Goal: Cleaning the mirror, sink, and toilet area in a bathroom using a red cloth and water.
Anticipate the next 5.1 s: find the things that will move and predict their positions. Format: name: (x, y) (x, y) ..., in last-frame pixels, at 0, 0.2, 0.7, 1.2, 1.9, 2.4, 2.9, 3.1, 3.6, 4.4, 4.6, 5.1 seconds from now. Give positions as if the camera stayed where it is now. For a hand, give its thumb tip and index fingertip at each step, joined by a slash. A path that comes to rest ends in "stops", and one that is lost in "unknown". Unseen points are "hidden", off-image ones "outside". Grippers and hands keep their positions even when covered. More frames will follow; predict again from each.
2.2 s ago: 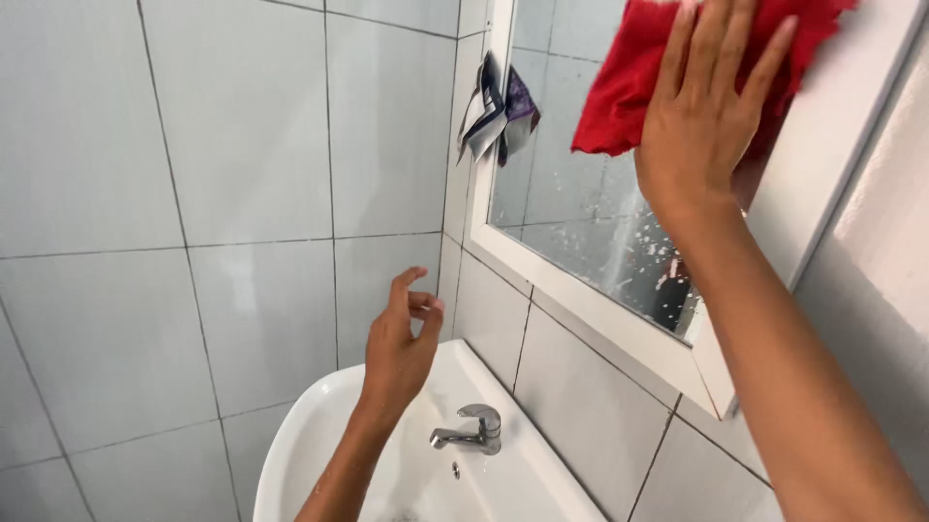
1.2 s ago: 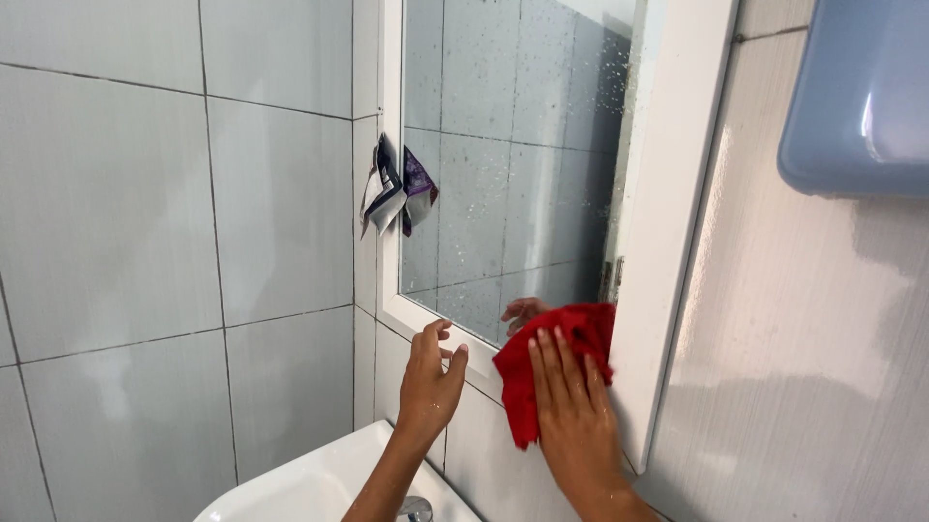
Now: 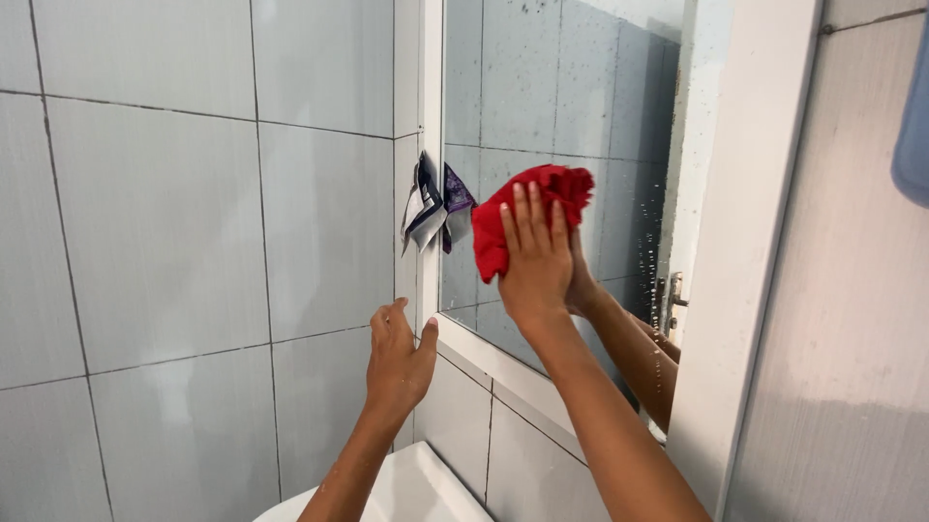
red cloth: (527, 210) (493, 290) (480, 296) (457, 234) (446, 164) (438, 296) (522, 390) (617, 436) (662, 197) (687, 65) (659, 275) (692, 171)
left hand: (433, 322)/(403, 302) (431, 335)/(405, 314) (417, 355)/(394, 338) (367, 366)/(346, 347) (416, 353)/(396, 329) (413, 386)/(397, 356) (432, 450)/(419, 409) (461, 472)/(447, 423) (516, 459)/(496, 401) (565, 396)/(534, 344) (551, 383)/(519, 336) (541, 393)/(513, 346)
right hand: (502, 266)/(513, 200) (483, 329)/(483, 284) (463, 333)/(470, 298) (450, 268)/(444, 231) (441, 206)/(430, 165) (427, 331)/(429, 297) (497, 439)/(506, 382) (584, 487)/(593, 426) (622, 236)/(644, 152) (640, 108)/outside (630, 315)/(652, 219) (649, 229)/(683, 114)

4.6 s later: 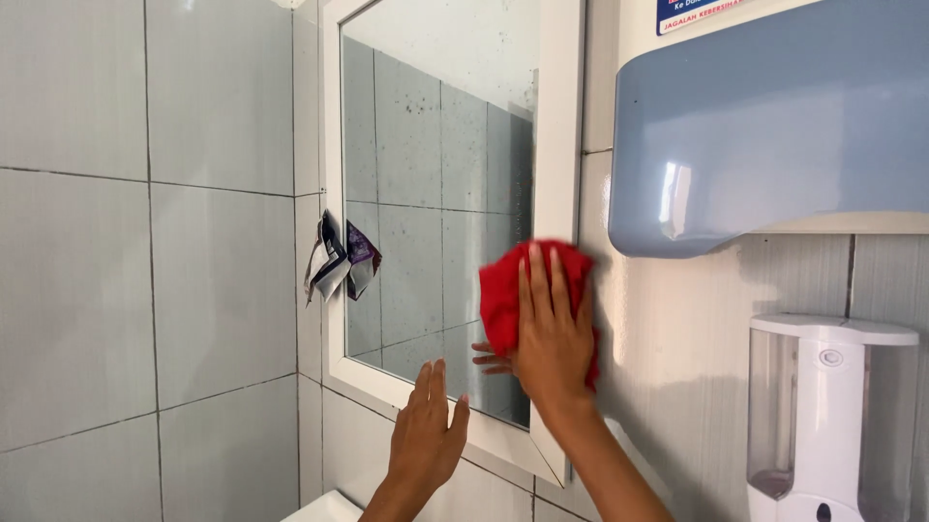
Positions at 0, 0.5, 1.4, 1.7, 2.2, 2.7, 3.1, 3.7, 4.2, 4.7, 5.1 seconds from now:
red cloth: (534, 302) (547, 228) (448, 396) (385, 344) (416, 341) (523, 363) (438, 498) (496, 351) outside outside outside
left hand: (464, 396)/(435, 362) (456, 406)/(430, 371) (393, 447)/(371, 413) (313, 405)/(291, 381) (330, 405)/(308, 379) (423, 458)/(404, 414) (396, 494)/(393, 489) (387, 443)/(399, 444) (350, 521)/(330, 497) outside outside
right hand: (518, 333)/(525, 262) (525, 269)/(537, 192) (446, 428)/(425, 375) (376, 376)/(365, 335) (403, 362)/(396, 321) (518, 365)/(515, 324) (439, 491)/(463, 452) (492, 379)/(472, 326) outside outside outside

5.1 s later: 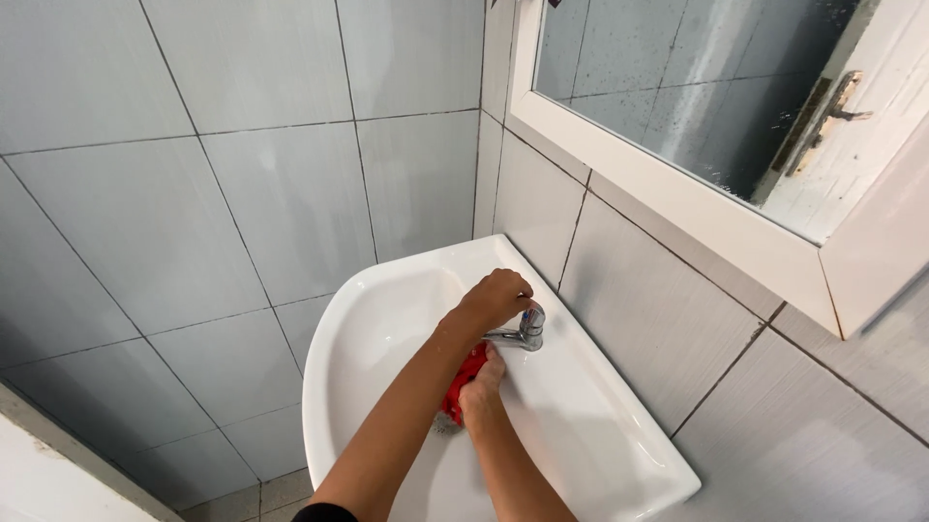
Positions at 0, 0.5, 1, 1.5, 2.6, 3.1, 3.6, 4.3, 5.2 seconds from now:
red cloth: (463, 383) (468, 402) (643, 187) (798, 40) (846, 48) (803, 87) (535, 340) (511, 339) (517, 331)
chrome faucet lever: (530, 309) (536, 321) (577, 320) stops
left hand: (531, 305)/(527, 297) (537, 315)/(533, 310) (489, 282)/(458, 259) (515, 273)/(476, 245) (599, 284)/(559, 244) (603, 290)/(566, 251) (537, 340)/(536, 302) (508, 410)/(529, 307) (499, 332)/(493, 303)
right hand: (491, 347)/(472, 337) (498, 366)/(478, 360) (691, 113)/(666, 156) (717, 123)/(739, 21) (741, 132)/(800, 5) (732, 150)/(763, 58) (551, 296)/(539, 283) (490, 357)/(507, 372) (512, 362)/(509, 314)

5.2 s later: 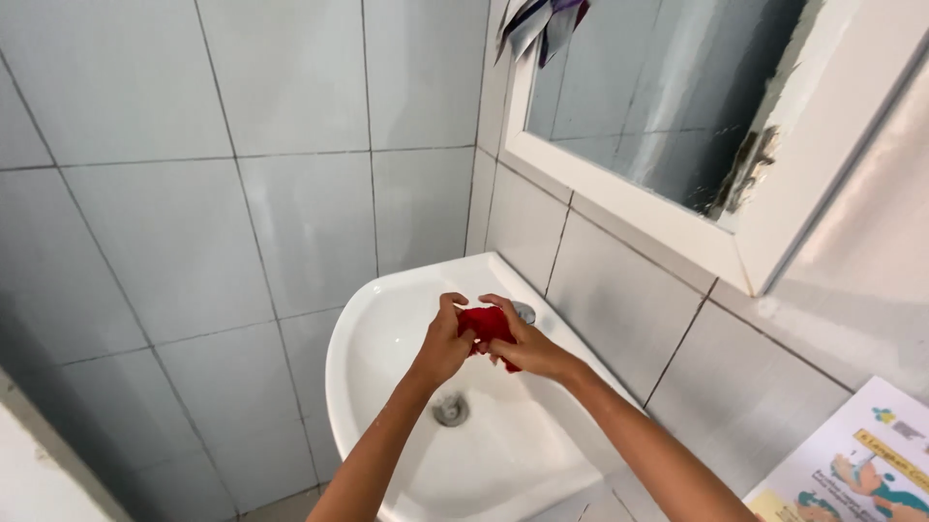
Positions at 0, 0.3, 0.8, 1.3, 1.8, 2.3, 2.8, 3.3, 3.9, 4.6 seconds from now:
red cloth: (486, 328) (662, 152) (706, 205) (629, 241) (666, 171) (608, 292) (654, 174) (743, 237) (806, 182) (639, 187)
left hand: (470, 330)/(464, 303) (547, 275)/(527, 231) (574, 282)/(556, 246) (558, 273)/(541, 245) (565, 270)/(552, 237) (571, 273)/(558, 240) (537, 275)/(525, 244) (577, 294)/(568, 263) (608, 305)/(602, 273) (545, 301)/(538, 272)
right hand: (482, 354)/(479, 312) (643, 181)/(614, 148) (699, 241)/(691, 188) (653, 257)/(630, 224) (638, 200)/(638, 155) (628, 300)/(603, 275) (631, 188)/(633, 170) (733, 270)/(733, 244) (790, 222)/(791, 203) (624, 217)/(624, 184)

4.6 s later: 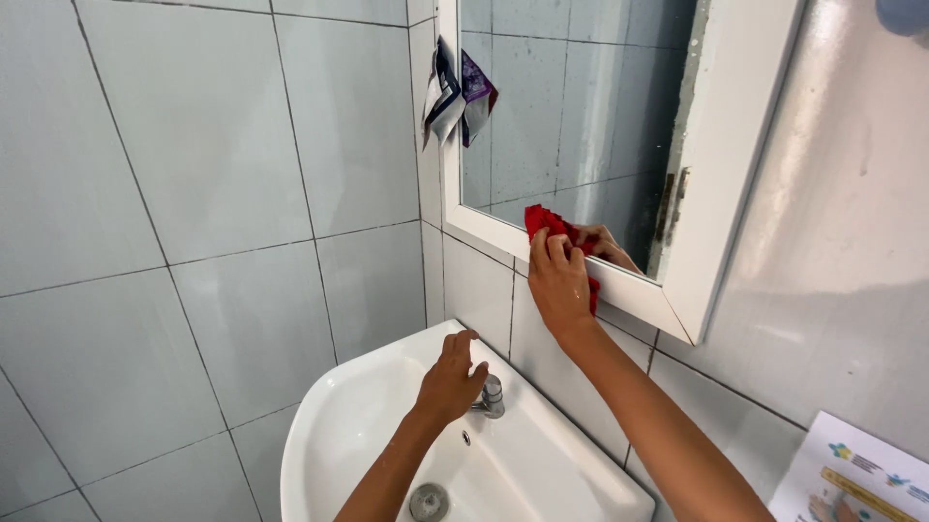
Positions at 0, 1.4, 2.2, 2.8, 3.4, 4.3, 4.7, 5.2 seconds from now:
red cloth: (556, 244) (400, 424) (397, 394) (403, 414) (399, 423) (408, 399) (395, 406) (425, 408)
left hand: (485, 366)/(475, 337) (393, 393)/(400, 403) (398, 391)/(395, 412) (410, 399)/(399, 402) (405, 390)/(413, 411) (391, 406)/(385, 407) (391, 414)/(386, 424) (411, 396)/(416, 374)
right hand: (548, 273)/(541, 243) (399, 387)/(414, 408) (410, 395)/(396, 412) (404, 378)/(407, 380) (396, 404)/(413, 369) (395, 426)/(416, 414) (403, 388)/(406, 386) (402, 437)/(421, 419)

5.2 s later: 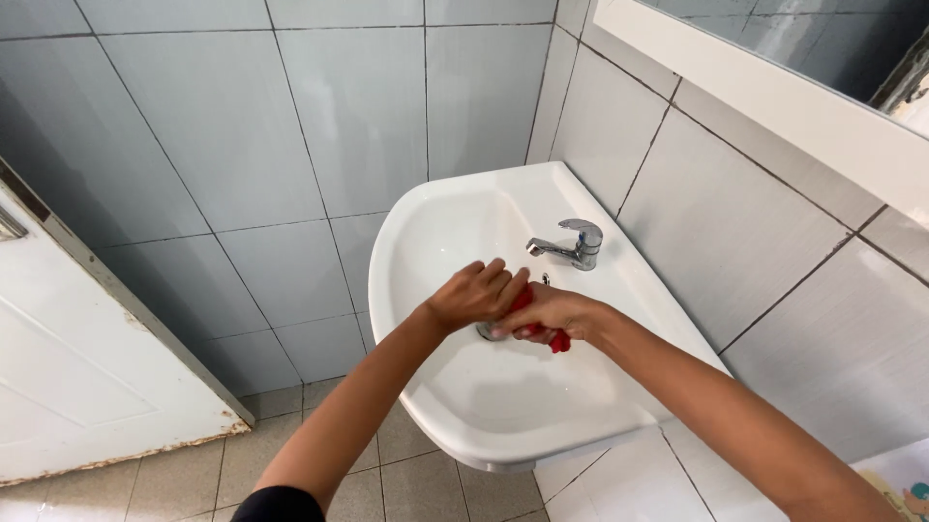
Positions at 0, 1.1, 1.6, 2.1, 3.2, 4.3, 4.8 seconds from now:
red cloth: (528, 310) (519, 322) (619, 334) hidden outside hidden hidden
left hand: (514, 291)/(527, 270) (514, 338)/(511, 339) (613, 350)/(619, 268) outside outside unknown
right hand: (498, 334)/(522, 321) (544, 318)/(544, 314) (631, 359)/(627, 300) unknown

